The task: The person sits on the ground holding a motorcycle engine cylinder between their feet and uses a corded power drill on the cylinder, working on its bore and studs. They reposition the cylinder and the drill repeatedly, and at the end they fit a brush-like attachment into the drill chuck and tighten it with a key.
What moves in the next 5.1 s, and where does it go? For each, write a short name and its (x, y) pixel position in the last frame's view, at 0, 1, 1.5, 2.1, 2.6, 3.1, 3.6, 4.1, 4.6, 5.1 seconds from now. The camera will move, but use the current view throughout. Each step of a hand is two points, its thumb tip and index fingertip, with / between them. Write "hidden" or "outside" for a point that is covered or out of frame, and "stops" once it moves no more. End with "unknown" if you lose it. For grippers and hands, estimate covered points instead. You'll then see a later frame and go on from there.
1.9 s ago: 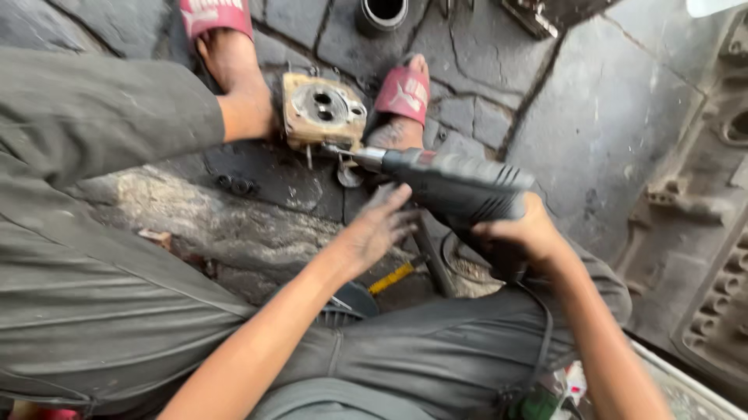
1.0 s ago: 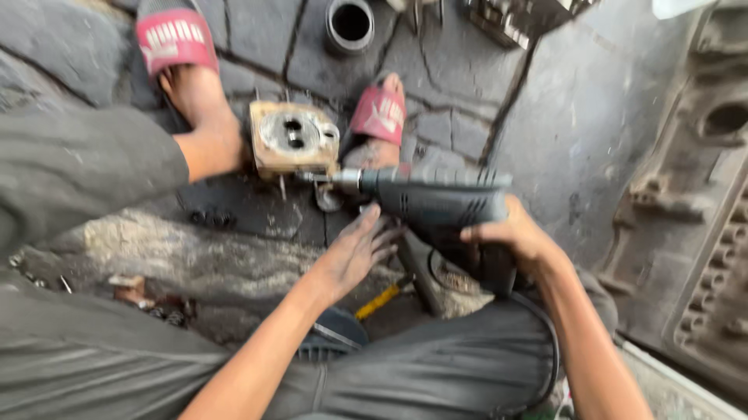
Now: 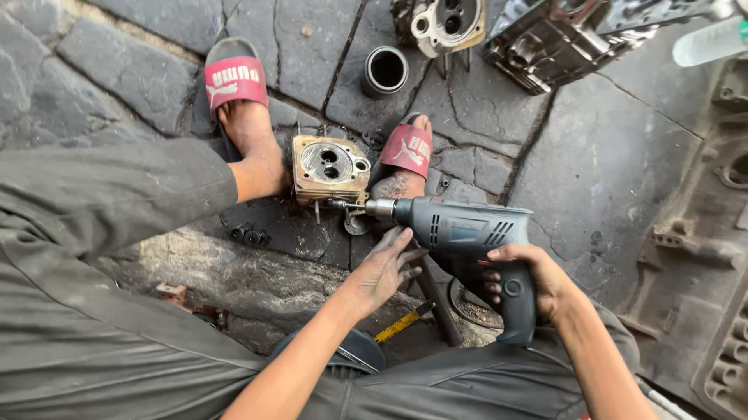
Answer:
blue-grey corded power drill: (470, 230) (471, 250) (432, 285) (344, 321) (377, 351) (331, 317) (298, 292) (322, 300) (332, 311) (334, 302)
small metal chuck key: hidden hidden hidden hidden hidden hidden hidden hidden (362, 285) (347, 268)
left hand: (408, 236)/(418, 222) (427, 208)/(432, 211) (407, 231)/(416, 234) (336, 246)/(355, 260) (360, 286)/(382, 285) unknown
right hand: (496, 258)/(486, 265) (494, 264)/(481, 280) (449, 319)/(431, 327) (379, 416)/(377, 323) outside outside (387, 323)/(387, 313) (472, 337)/(481, 339) (370, 310)/(364, 291) (354, 281)/(351, 262)

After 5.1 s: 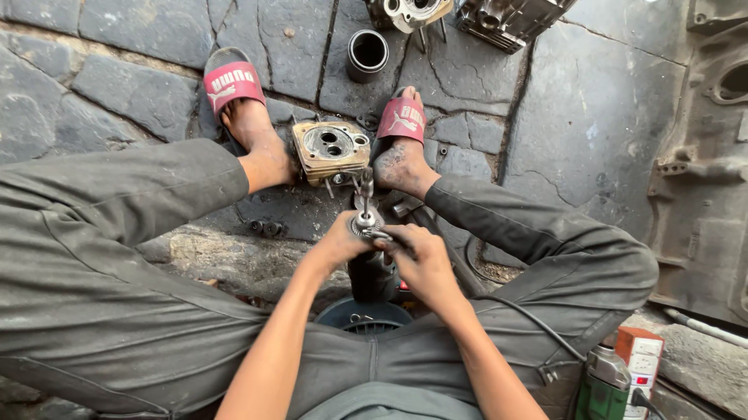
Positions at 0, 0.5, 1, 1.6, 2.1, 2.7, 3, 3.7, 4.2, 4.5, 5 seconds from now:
blue-grey corded power drill: (372, 275) (373, 268) (374, 265) (374, 268) (368, 272) (364, 283) (377, 270) (378, 273) (325, 261) (407, 330) (386, 283)
small metal chuck key: (379, 234) (382, 224) (376, 206) (372, 207) (376, 212) (380, 217) (382, 220) hidden hidden hidden hidden
left hand: (386, 240)/(382, 231) (378, 228)/(383, 205) (385, 226)/(379, 195) (380, 215)/(369, 196) (368, 217)/(366, 204) (364, 216)/(365, 199) (364, 205)/(374, 199) (390, 201)/(375, 216) (307, 144)/(281, 144) (393, 242)/(394, 253) (368, 216)/(368, 219)
right hand: (387, 245)/(382, 228) (399, 238)/(388, 215) (388, 223)/(382, 196) (384, 217)/(378, 198) (371, 223)/(373, 208) (359, 220)/(367, 212) (398, 234)/(400, 224) (534, 376)/(541, 380) (376, 322)/(366, 250) outside/(440, 334) (427, 336)/(422, 272)

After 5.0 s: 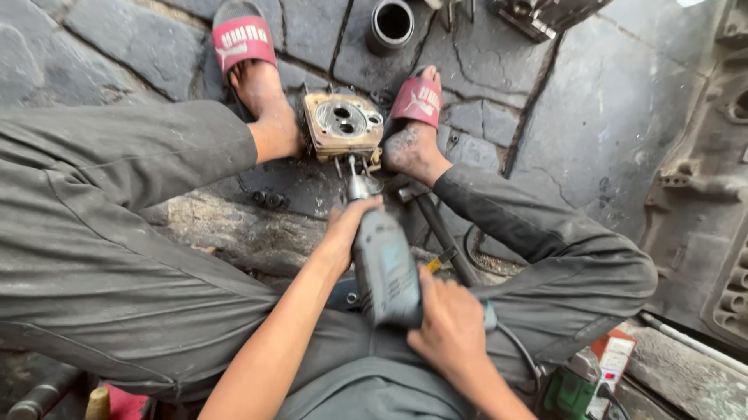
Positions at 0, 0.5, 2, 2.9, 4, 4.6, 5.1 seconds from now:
blue-grey corded power drill: (385, 266) (440, 168) (377, 235) (364, 254) (242, 148) (376, 234) (371, 258)
left hand: (372, 197)/(371, 200) (368, 175)/(414, 192) (344, 189)/(393, 201) (356, 194)/(372, 211) (172, 175)/(255, 165) (362, 185)/(390, 202) (371, 201)/(381, 210)
right hand: (421, 321)/(423, 260) (474, 222)/(471, 162) (413, 293)/(396, 236) (398, 286)/(367, 252) (171, 202)/(186, 119) (412, 290)/(371, 248) (407, 312)/(384, 247)

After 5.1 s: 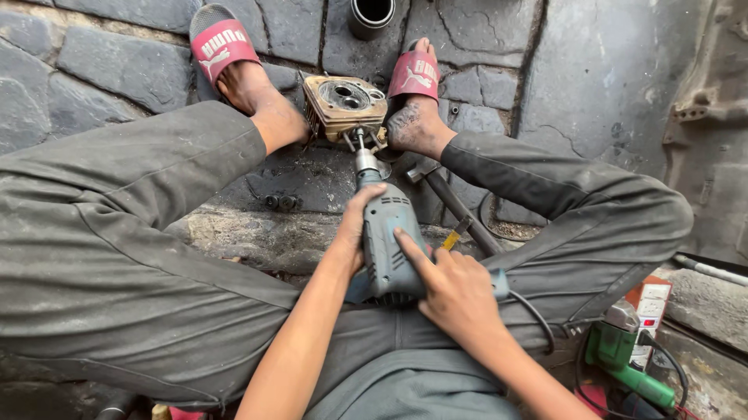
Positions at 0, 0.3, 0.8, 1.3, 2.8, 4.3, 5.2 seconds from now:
blue-grey corded power drill: (389, 243) (391, 232) (390, 235) (398, 231) (403, 165) (435, 223) (436, 237)
left hand: (379, 187)/(391, 194) (378, 171)/(390, 183) (381, 181)/(394, 194) (382, 176)/(398, 187) (330, 157)/(389, 143) (379, 169)/(414, 168) (413, 178)/(426, 192)
right hand: (433, 290)/(400, 230) (431, 270)/(400, 211) (431, 290)/(405, 221) (439, 275)/(410, 213) (439, 216)/(410, 128) (497, 270)/(440, 203) (453, 274)/(438, 266)

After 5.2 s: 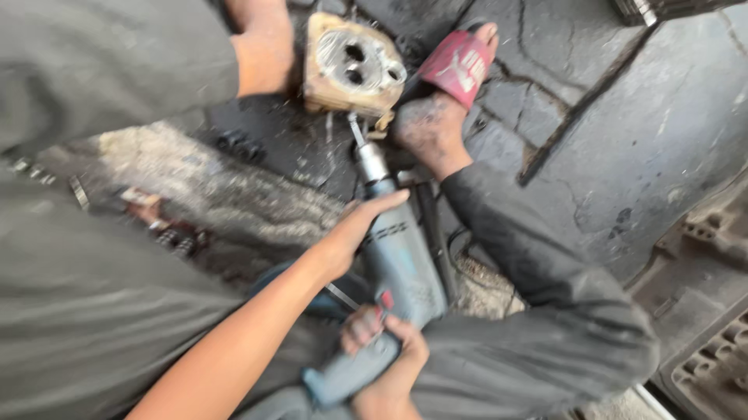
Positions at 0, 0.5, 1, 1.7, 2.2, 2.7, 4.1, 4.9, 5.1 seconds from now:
blue-grey corded power drill: (400, 266) (512, 201) (403, 259) (512, 201) (476, 217) (430, 215) (360, 260) (381, 242) (410, 244)
left hand: (405, 191)/(412, 206) (431, 209)/(436, 208) (395, 182)/(408, 202) (420, 161)/(444, 179) (429, 166)/(449, 176) (379, 126)/(408, 144) (374, 184)/(367, 194) (385, 161)/(369, 171) (397, 164)/(379, 177)
right hand: (400, 317)/(389, 297) (547, 237)/(524, 240) (395, 306)/(383, 296) (514, 255)/(506, 241) (464, 275)/(466, 253) (428, 295)/(458, 215) (381, 334)/(373, 248) (410, 309)/(417, 235) (445, 310)/(444, 238)

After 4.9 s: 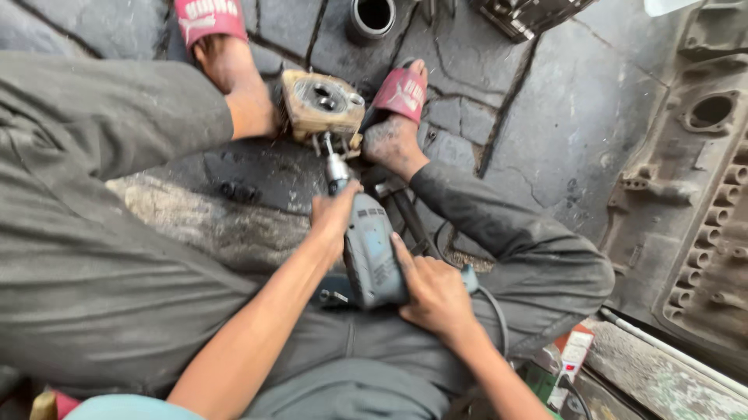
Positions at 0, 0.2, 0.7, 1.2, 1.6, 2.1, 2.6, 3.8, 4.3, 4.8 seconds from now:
blue-grey corded power drill: (372, 251) (398, 248) (387, 240) (433, 308) (446, 327) (444, 327) (444, 330) (404, 338) (360, 300) (385, 321)
tan finned engine cylinder head: (323, 106) (323, 106) (323, 106) (323, 106) (326, 104) (325, 134) (332, 150) (344, 164) stops
left hand: (360, 183)/(349, 198) (371, 185)/(359, 202) (363, 179)/(360, 196) (418, 226)/(411, 245) (321, 114)/(324, 141) (331, 122)/(329, 132) (367, 183)/(347, 187) (359, 228)/(353, 231) (341, 215)/(379, 244) (348, 229)/(394, 257)
right hand: (410, 302)/(399, 229) (442, 297)/(422, 229) (427, 284)/(412, 221) (476, 381)/(475, 314) (439, 391)/(481, 348) (435, 390)/(482, 350) (437, 399)/(484, 353) outside/(446, 344) (393, 384)/(398, 282) (438, 418)/(426, 308)

